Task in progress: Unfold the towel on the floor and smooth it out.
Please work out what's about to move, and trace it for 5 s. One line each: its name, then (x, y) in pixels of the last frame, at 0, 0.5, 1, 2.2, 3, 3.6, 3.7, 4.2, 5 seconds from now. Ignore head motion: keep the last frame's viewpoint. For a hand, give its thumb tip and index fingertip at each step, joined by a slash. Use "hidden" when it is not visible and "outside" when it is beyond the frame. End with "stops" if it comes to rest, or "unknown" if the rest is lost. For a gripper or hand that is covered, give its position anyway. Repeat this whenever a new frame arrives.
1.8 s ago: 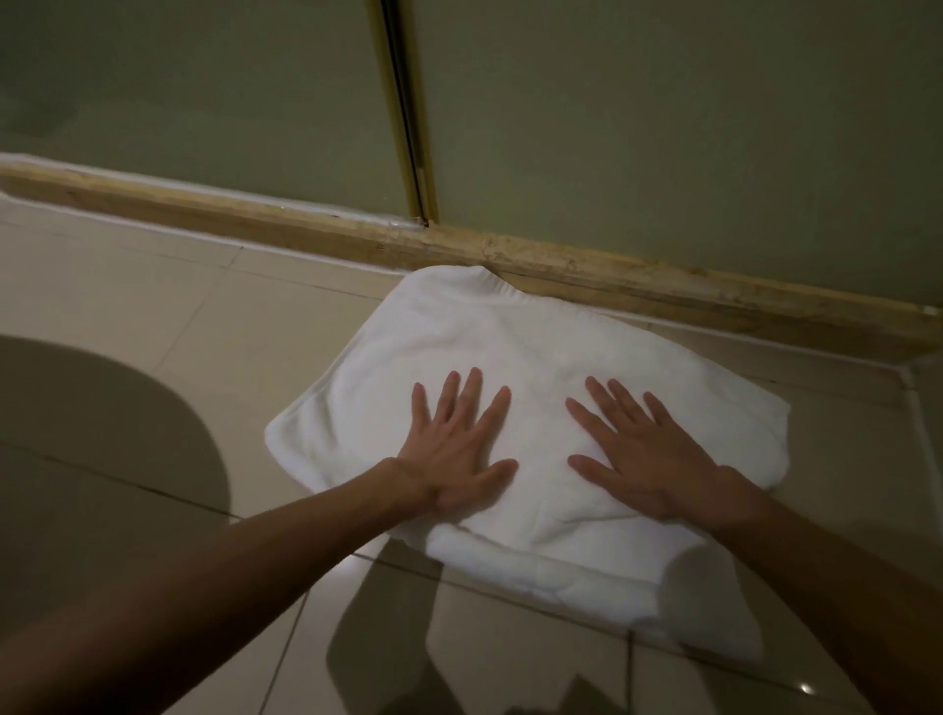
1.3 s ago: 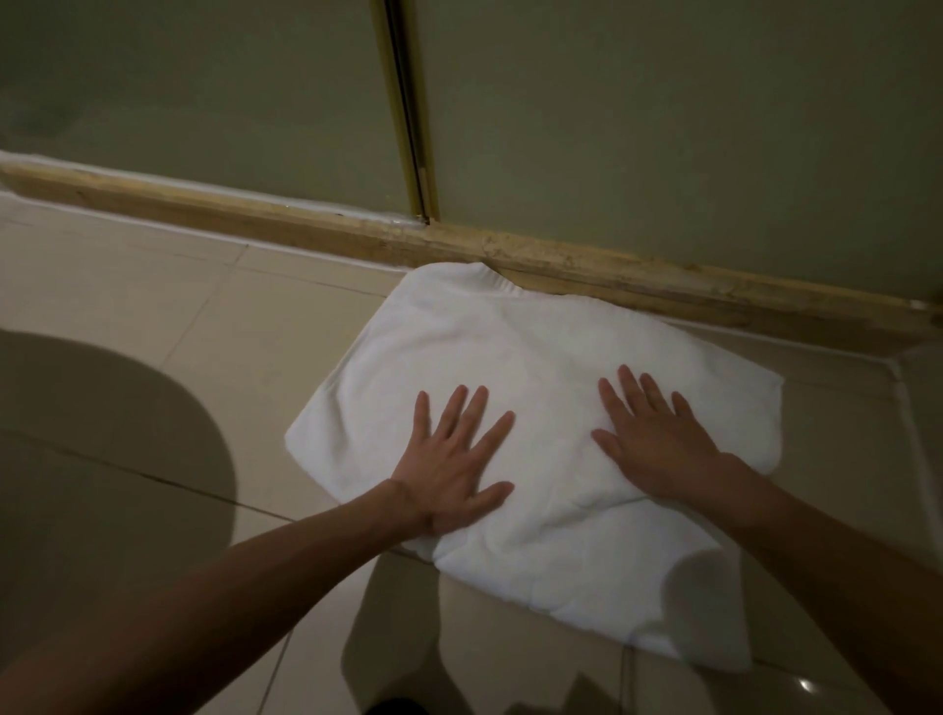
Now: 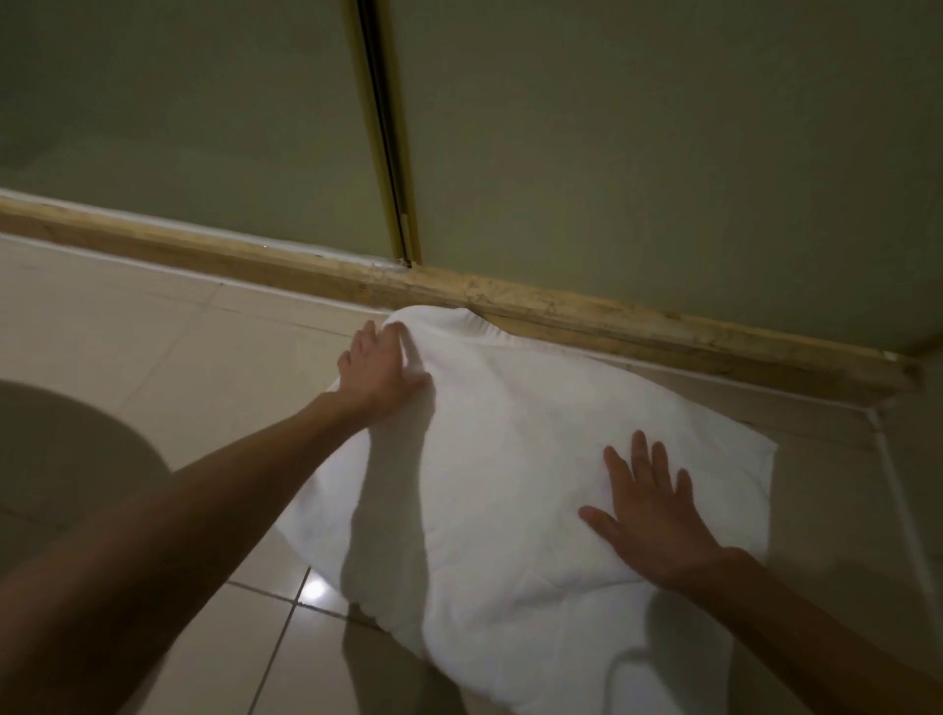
white towel: (530, 501) (528, 495) (530, 511) (537, 518) (540, 511) (530, 511) (536, 514) (576, 507) (560, 513)
left hand: (423, 370)/(398, 327) (418, 331)/(401, 321) (487, 455)/(489, 453) (457, 504)/(443, 494) (549, 467)/(507, 455) (481, 465)/(482, 454) (464, 459)/(464, 453) (381, 424)/(375, 425) (429, 417)/(396, 361)
right hand: (582, 498)/(607, 441) (587, 492)/(607, 431) (630, 470)/(664, 403) (674, 462)/(685, 453) (502, 550)/(501, 527) (566, 496)/(560, 438) (582, 497)/(577, 437) (667, 529)/(684, 467) (629, 517)/(625, 457)

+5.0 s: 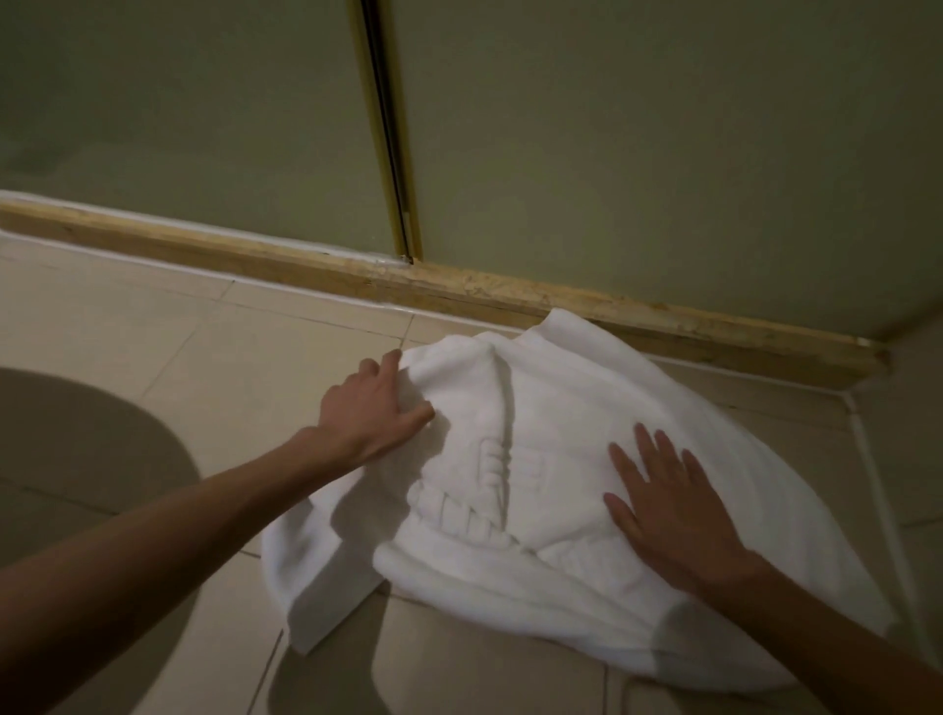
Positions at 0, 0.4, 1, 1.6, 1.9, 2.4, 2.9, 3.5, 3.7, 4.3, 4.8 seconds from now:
white towel: (553, 486) (541, 487) (523, 489) (521, 484) (514, 484) (486, 484) (509, 487) (526, 494) (527, 494) (532, 477) (530, 484)
left hand: (430, 400)/(398, 349) (502, 373)/(466, 350) (427, 359)/(401, 371) (405, 367)/(375, 356) (433, 367)/(402, 341) (420, 376)/(398, 374) (443, 382)/(440, 341) (474, 401)/(476, 403) (488, 407)/(464, 391) (485, 307)/(452, 320) (441, 357)/(413, 360)
right hand: (615, 486)/(614, 436) (556, 451)/(554, 402) (568, 458)/(581, 406) (583, 454)/(611, 410) (525, 432)/(538, 386) (479, 409)/(484, 367) (513, 415)/(521, 373) (540, 427)/(559, 402) (539, 427)/(559, 406) (558, 428)/(575, 383) (558, 428)/(579, 386)

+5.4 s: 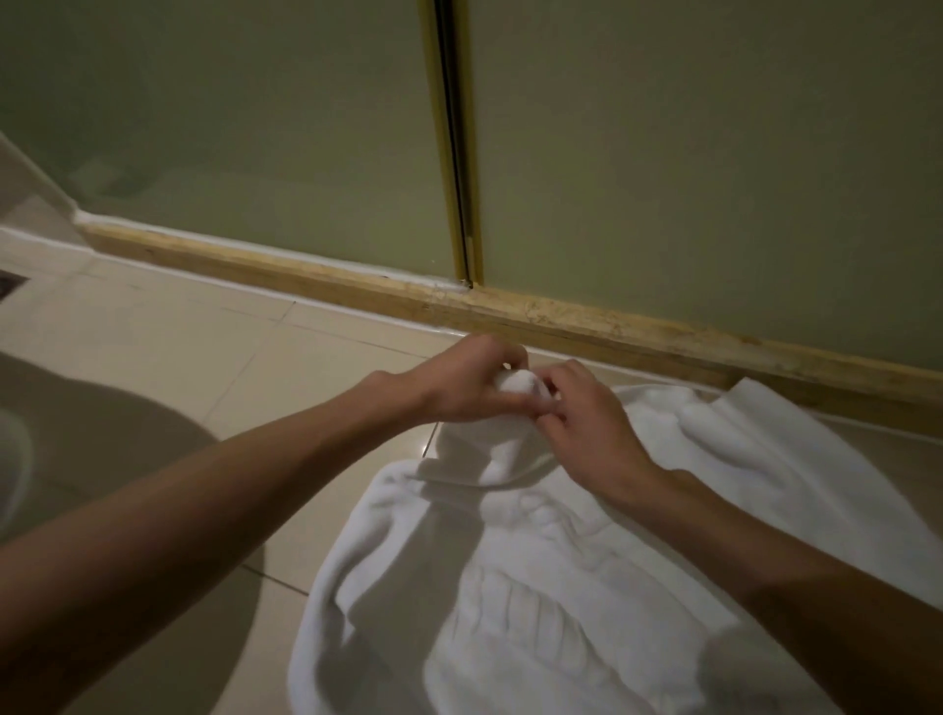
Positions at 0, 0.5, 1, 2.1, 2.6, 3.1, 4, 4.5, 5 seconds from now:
white towel: (589, 553) (607, 551) (602, 542) (566, 458) (558, 446) (568, 450) (589, 494) (615, 546) (601, 532)
left hand: (550, 400)/(522, 394) (476, 420)/(464, 431) (423, 346)/(429, 368) (451, 387)/(433, 336) (451, 376)/(438, 332) (444, 363)/(418, 323) (445, 430)/(422, 376) (425, 571)/(390, 493) (392, 609)/(352, 537)
right hand: (535, 403)/(525, 380) (658, 354)/(656, 357) (606, 376)/(603, 385) (471, 425)/(478, 378) (454, 411)/(470, 367) (453, 432)/(472, 396) (458, 481)/(467, 427) (486, 580)/(494, 500) (514, 595)/(522, 534)

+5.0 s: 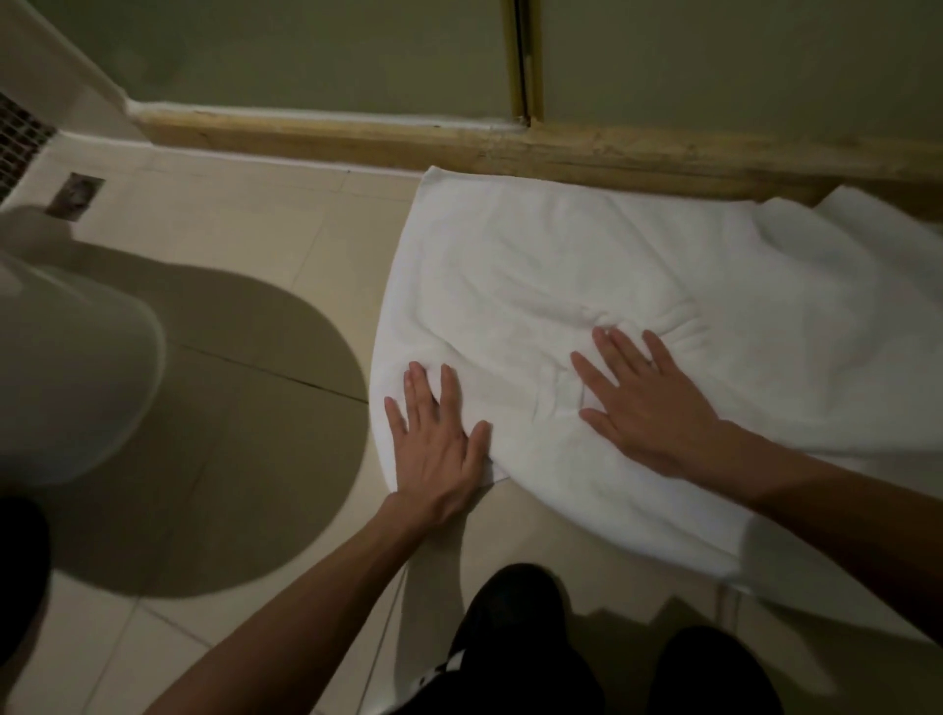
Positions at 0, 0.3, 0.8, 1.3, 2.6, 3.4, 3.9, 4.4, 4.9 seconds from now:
white towel: (670, 346) (681, 342) (667, 338) (661, 338) (629, 375) (648, 308) (653, 308) (643, 304) (644, 309)
left hand: (481, 420)/(441, 365) (454, 422)/(422, 363) (451, 432)/(435, 367) (446, 414)/(417, 363) (741, 355)/(754, 291) (857, 299)/(848, 239) (860, 308)/(888, 233) (887, 320)/(918, 253) (902, 327)/(936, 255)
right hand: (587, 405)/(591, 362) (592, 401)/(598, 353) (560, 408)/(568, 358) (524, 460)/(524, 401) (787, 374)/(819, 318) (853, 309)/(874, 270) (907, 297)/(915, 259) outside (931, 300)/(928, 256)

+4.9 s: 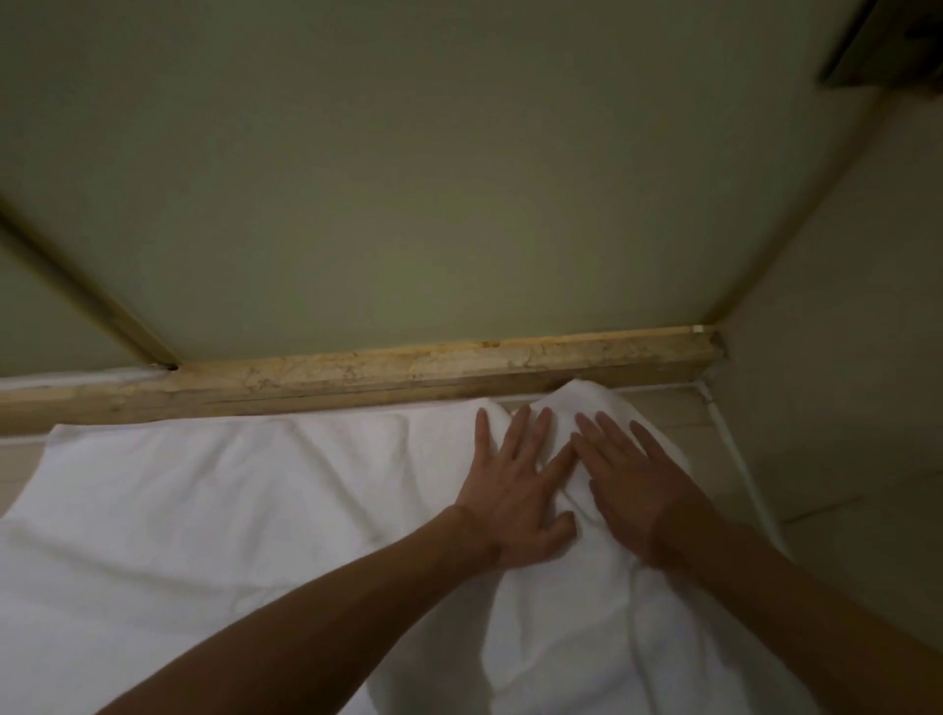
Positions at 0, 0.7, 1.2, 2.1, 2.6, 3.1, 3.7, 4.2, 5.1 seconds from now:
white towel: (339, 560) (331, 575) (338, 600) (327, 645) (325, 654) (331, 662) (336, 691) stops
left hand: (575, 510)/(578, 429) (573, 484)/(556, 415) (594, 564)/(572, 478) outside outside outside outside outside outside
right hand: (587, 474)/(577, 426) (620, 468)/(636, 414) (590, 503)/(603, 453) outside outside outside outside outside outside

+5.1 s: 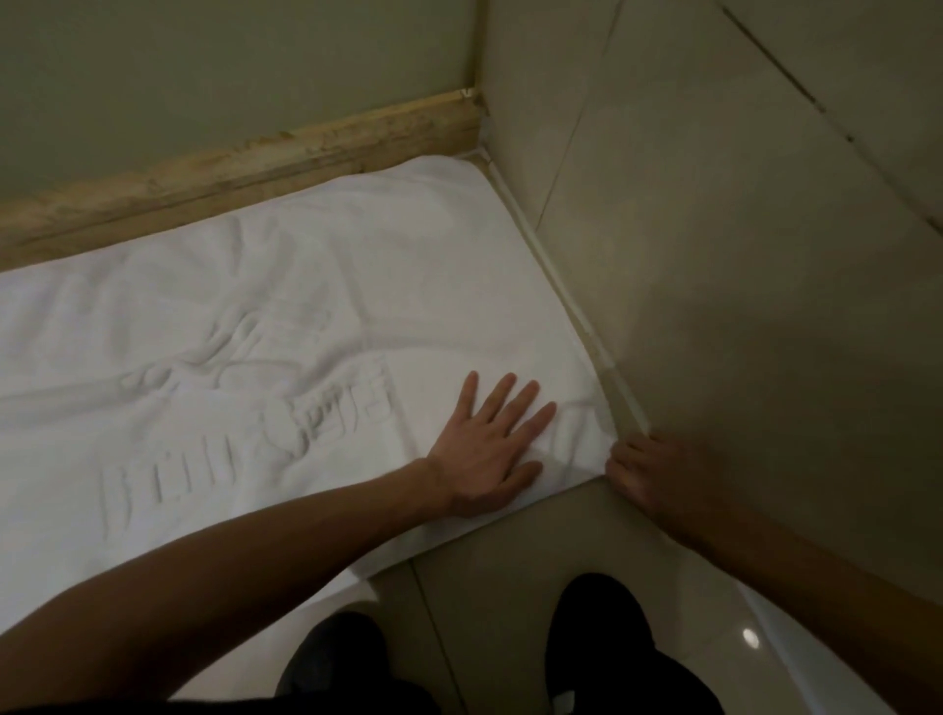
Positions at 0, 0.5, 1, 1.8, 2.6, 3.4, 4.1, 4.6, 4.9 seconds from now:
white towel: (221, 391) (223, 394) (222, 392) (244, 388) (264, 372) (240, 376) (187, 399) (172, 401) (170, 386)
left hand: (539, 459)/(550, 398) (533, 468)/(539, 400) (533, 462)/(537, 396) (430, 431)/(410, 371) (293, 482)/(261, 423) (115, 510)/(46, 477) outside outside (25, 452)/outside
right hand: (639, 474)/(639, 484) (567, 486)/(556, 425) (548, 487)/(552, 413) (421, 430)/(417, 372) (340, 443)/(334, 388) (242, 479)/(228, 423) (64, 658)/(68, 586) (43, 698)/(85, 617) (11, 510)/(28, 444)

